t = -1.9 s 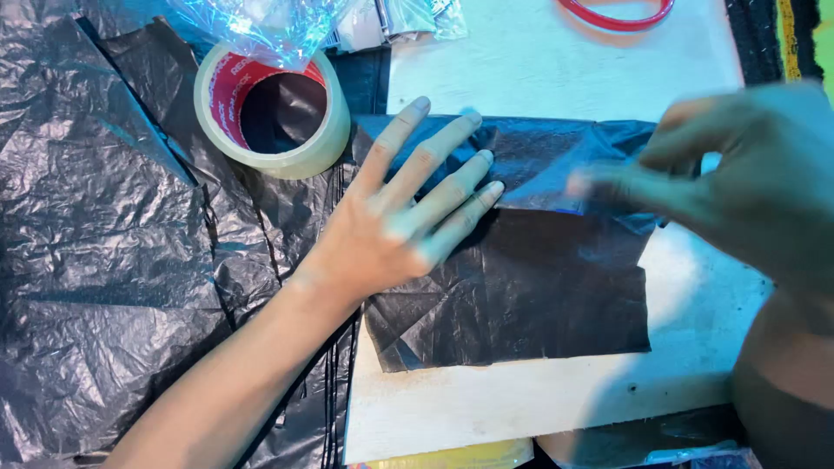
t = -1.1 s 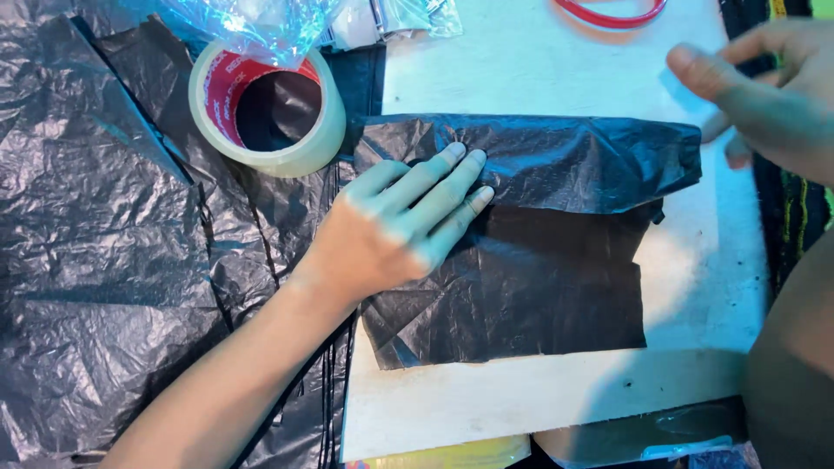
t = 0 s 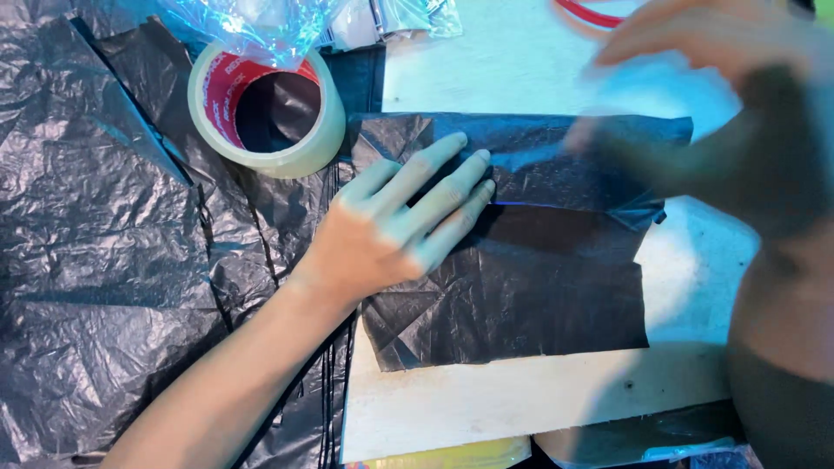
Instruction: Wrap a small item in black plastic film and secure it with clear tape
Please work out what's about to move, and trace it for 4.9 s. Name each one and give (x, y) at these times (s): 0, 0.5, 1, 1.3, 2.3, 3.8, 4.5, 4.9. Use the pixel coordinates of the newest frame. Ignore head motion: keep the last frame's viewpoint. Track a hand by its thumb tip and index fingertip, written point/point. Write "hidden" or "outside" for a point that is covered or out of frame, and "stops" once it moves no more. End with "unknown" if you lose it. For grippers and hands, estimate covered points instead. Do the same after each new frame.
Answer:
black plastic film sheet with barcode label: (521, 232) (516, 214) (516, 210) (518, 132) (522, 118) (514, 128) (516, 150) (517, 167)
left hand: (466, 188)/(489, 183) (502, 292)/(437, 273) (468, 202)/(478, 182) (465, 311)/(489, 220) (430, 128)/(457, 107) (467, 221)/(464, 139) (497, 245)/(463, 189) (491, 226)/(467, 158)
right hand: (574, 145)/(603, 72) (609, 51)/(626, 29) (502, 356)/(501, 310) (506, 293)/(496, 273) (618, 85)/(628, 38) (517, 217)/(518, 136) (517, 239)/(509, 189) (524, 238)/(508, 181)

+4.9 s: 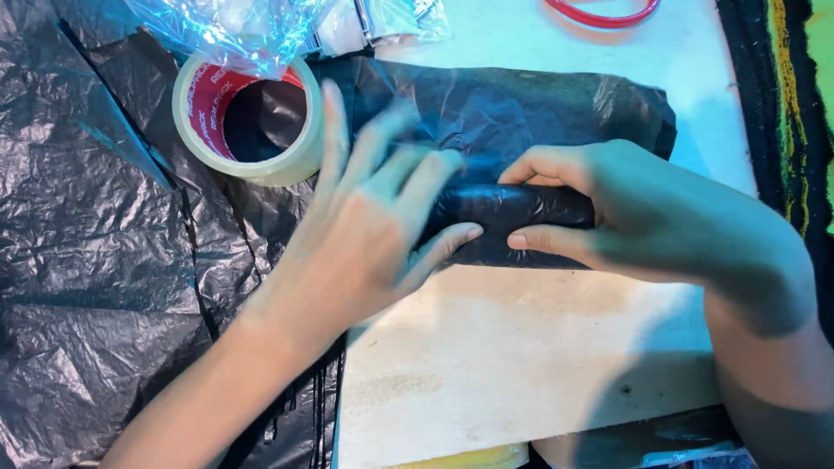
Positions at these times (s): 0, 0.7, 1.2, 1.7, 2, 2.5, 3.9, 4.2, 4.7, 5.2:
black plastic film sheet with barcode label: (506, 172) (512, 173) (513, 171) (512, 169) (506, 169) (509, 171) (516, 209) (518, 206) (527, 204) (526, 205)
left hand: (479, 232)/(453, 163) (496, 246)/(518, 208) (479, 239)/(526, 210) (485, 268)/(508, 186) (396, 172)/(370, 121) (329, 164)/(359, 108) (420, 244)/(439, 229) (407, 230)/(434, 228) (386, 212)/(423, 172) (378, 220)/(391, 159)
right hand: (515, 244)/(499, 187) (532, 238)/(514, 160) (594, 116)/(625, 53) (521, 180)/(514, 150) (496, 207)/(490, 169) (502, 212)/(496, 179) (543, 270)/(526, 226) (542, 256)/(533, 224) (553, 248)/(545, 218) (553, 251)/(539, 220)

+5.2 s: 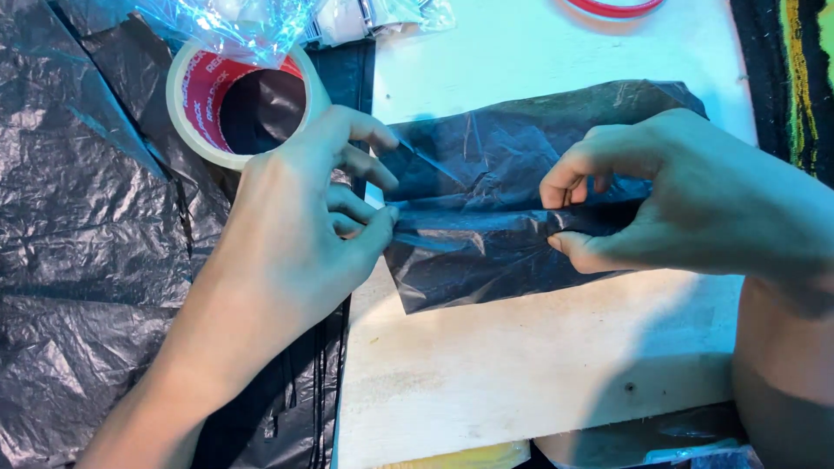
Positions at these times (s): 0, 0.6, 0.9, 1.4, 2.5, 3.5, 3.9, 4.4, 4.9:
black plastic film sheet with barcode label: (534, 198) (539, 199) (534, 213) (541, 227) (541, 230) (536, 215) (539, 226) (523, 185) (511, 198)
left hand: (383, 213)/(397, 149) (481, 305)/(481, 213) (513, 297)/(501, 212) (493, 303)/(485, 224) (487, 260)/(467, 221) (475, 282)/(476, 220) (471, 298)/(511, 208) (467, 266)/(495, 188) (476, 302)/(477, 197)
right hand: (560, 246)/(546, 214) (553, 253)/(537, 216) (538, 271)/(523, 234) (538, 306)/(514, 262) (547, 296)/(535, 244) (541, 184)/(516, 145) (557, 166)/(554, 153) (547, 76)/(553, 69) (513, 251)/(505, 198)

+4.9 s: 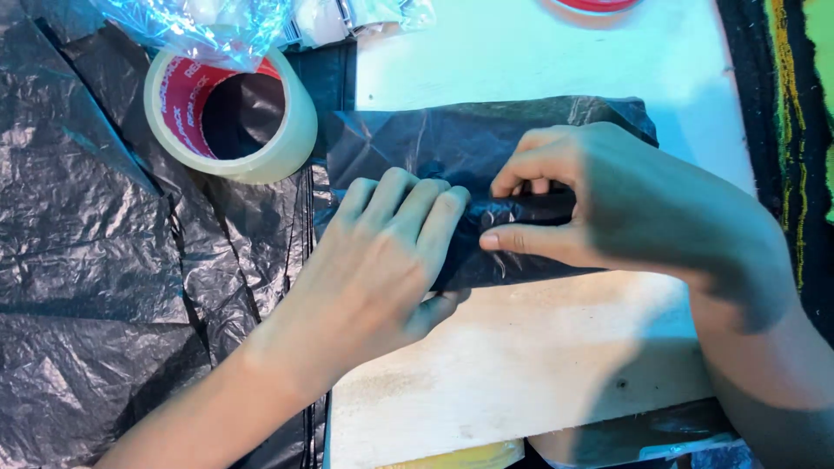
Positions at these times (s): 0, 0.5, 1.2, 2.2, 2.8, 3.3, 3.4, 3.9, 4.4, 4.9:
black plastic film sheet with barcode label: (493, 195) (492, 221) (482, 226) (490, 117) (490, 113) (487, 110) (492, 112) (476, 114) (478, 113) (486, 116)
left hand: (461, 301)/(457, 195) (423, 180)/(428, 115) (415, 148)/(416, 106) (527, 184)/(498, 91) (470, 217)/(457, 115) (497, 238)/(427, 105) (496, 241)/(429, 109) (359, 150)/(331, 60) (262, 74)/(295, 53) (444, 197)/(480, 181)
right hand: (496, 249)/(487, 195) (501, 266)/(494, 225) (490, 262)/(491, 235) (510, 145)/(520, 142) (435, 207)/(436, 112) (616, 103)/(594, 68) (680, 53)/(665, 31) (472, 166)/(462, 119) (485, 170)/(471, 120) (579, 16)/outside

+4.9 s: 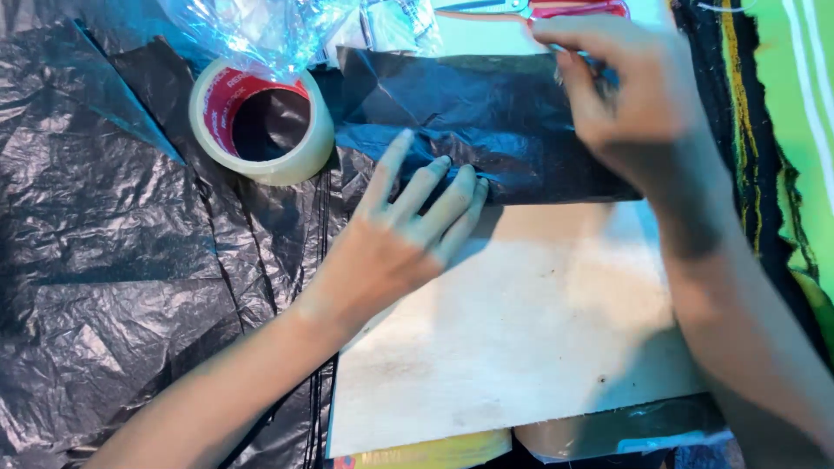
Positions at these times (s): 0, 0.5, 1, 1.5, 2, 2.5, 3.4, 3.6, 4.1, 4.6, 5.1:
black plastic film sheet with barcode label: (482, 133) (482, 138) (486, 161) (496, 167) (491, 172) (491, 172) (489, 170) (490, 171) (487, 170) (565, 127) (483, 175)
left hand: (444, 200)/(476, 187) (478, 211)/(477, 187) (461, 217)/(471, 184) (473, 212)/(495, 185) (464, 214)/(481, 191) (457, 212)/(474, 195) (479, 226)/(473, 198) (469, 218)/(473, 197) (465, 210)/(476, 183) (492, 269)/(449, 221) (453, 197)/(443, 158)
right hand: (560, 55)/(533, 32) (484, 70)/(489, 60) (491, 177)/(474, 159) (505, 207)/(505, 192) (593, 227)/(584, 177) (655, 137)/(653, 145) (639, 181)/(648, 128) (647, 181)/(651, 134) (501, 248)/(509, 166) (592, 174)/(598, 128) (495, 236)/(502, 173)

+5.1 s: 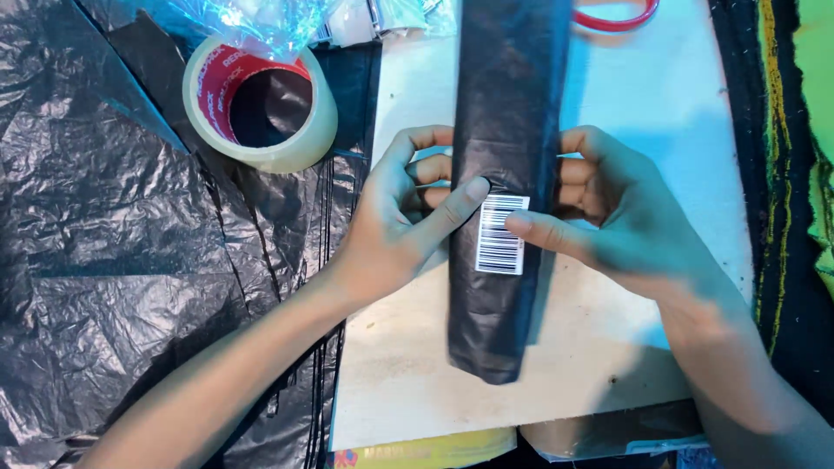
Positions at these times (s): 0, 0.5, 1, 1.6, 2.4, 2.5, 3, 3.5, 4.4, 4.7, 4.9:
black plastic film sheet with barcode label: (506, 163) (534, 161) (534, 177) (669, 87) (679, 70) (669, 74) (650, 101) (636, 100) (637, 97) (633, 102) (633, 103)
left hand: (474, 186)/(463, 145) (502, 237)/(487, 125) (505, 251)/(493, 135) (495, 232)/(495, 175) (469, 184)/(464, 131) (477, 194)/(466, 188) (504, 202)/(516, 151) (480, 179)/(494, 146) (484, 183)/(521, 137) (472, 178)/(487, 140) (470, 183)/(487, 134)
right hand: (516, 228)/(524, 161) (521, 233)/(536, 151) (530, 203)/(568, 193) (699, 69)/(701, 91) (731, 90)/(764, 45) (724, 91)/(742, 45) (674, 116)/(711, 76) (645, 131)/(676, 93) (647, 127)/(666, 97) (642, 131)/(670, 99) (640, 132)/(668, 99)

